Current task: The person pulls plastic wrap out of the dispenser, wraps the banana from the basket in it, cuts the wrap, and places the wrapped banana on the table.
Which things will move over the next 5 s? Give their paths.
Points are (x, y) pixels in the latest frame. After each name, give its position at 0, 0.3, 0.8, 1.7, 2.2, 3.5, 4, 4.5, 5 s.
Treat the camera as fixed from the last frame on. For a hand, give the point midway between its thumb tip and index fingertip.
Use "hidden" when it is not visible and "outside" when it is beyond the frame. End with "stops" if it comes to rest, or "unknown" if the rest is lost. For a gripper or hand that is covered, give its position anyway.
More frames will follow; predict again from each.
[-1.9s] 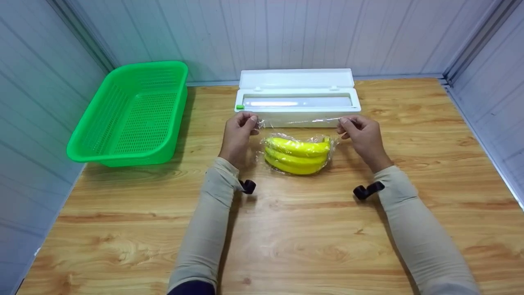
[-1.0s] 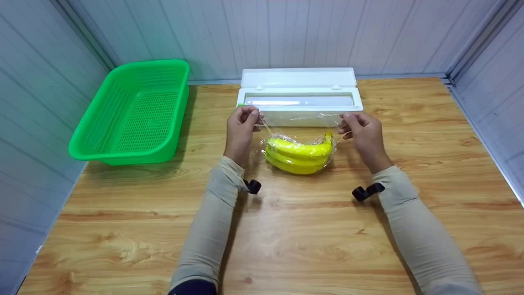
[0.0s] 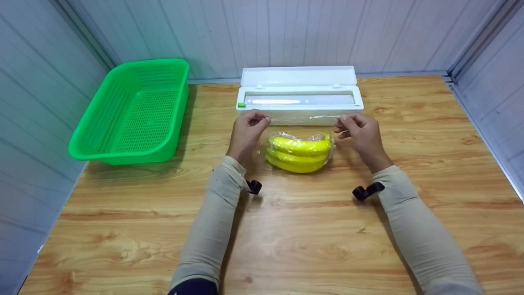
left hand: (266, 117) (263, 114) (265, 113) (289, 122) (319, 149) (319, 144) (319, 144) (319, 144) (321, 151)
right hand: (337, 116) (332, 116) (336, 114) (333, 117) (334, 116) (333, 125) (334, 133) (330, 144) (329, 144)

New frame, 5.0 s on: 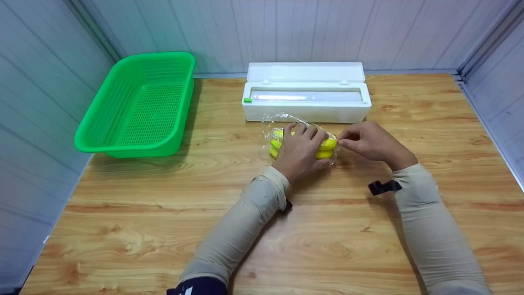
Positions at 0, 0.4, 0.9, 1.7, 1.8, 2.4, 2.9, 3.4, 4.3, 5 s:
left hand: (327, 148) (327, 145) (326, 145) (324, 144) (324, 143) (324, 135) (307, 121) (304, 125) (306, 112) (312, 112)
right hand: (336, 141) (343, 142) (335, 145) (327, 140) stops

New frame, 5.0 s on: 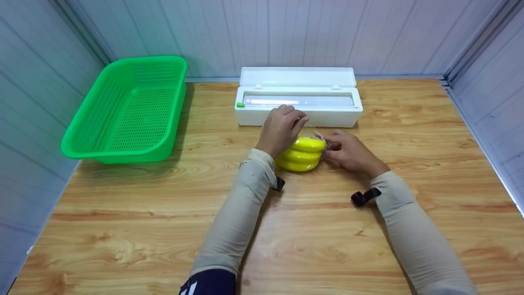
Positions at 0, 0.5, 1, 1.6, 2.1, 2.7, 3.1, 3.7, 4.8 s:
left hand: (304, 116) (305, 117) (309, 133) (310, 126) (311, 126) (312, 127) (312, 128) (312, 129) (287, 118)

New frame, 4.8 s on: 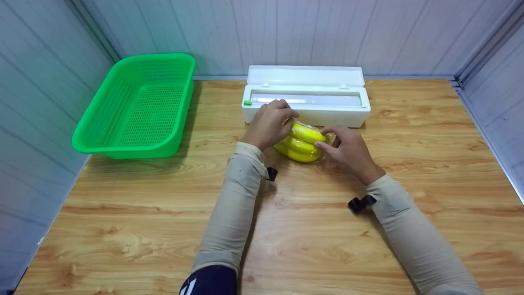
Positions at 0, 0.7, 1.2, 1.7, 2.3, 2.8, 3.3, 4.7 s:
left hand: (294, 117) (293, 122) (290, 119) (288, 118) (288, 120) (285, 126) (285, 123) (283, 127)
right hand: (316, 138) (318, 138) (318, 138) (314, 133) (314, 135) (314, 134) (316, 134) (325, 131)

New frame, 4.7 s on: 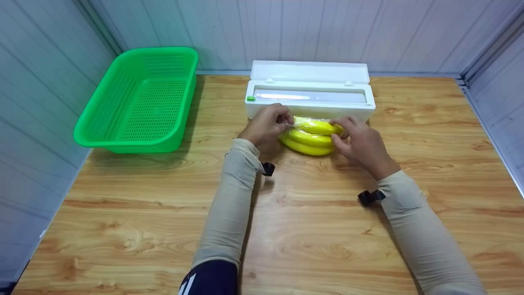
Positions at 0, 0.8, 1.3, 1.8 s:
left hand: (287, 124) (282, 119) stops

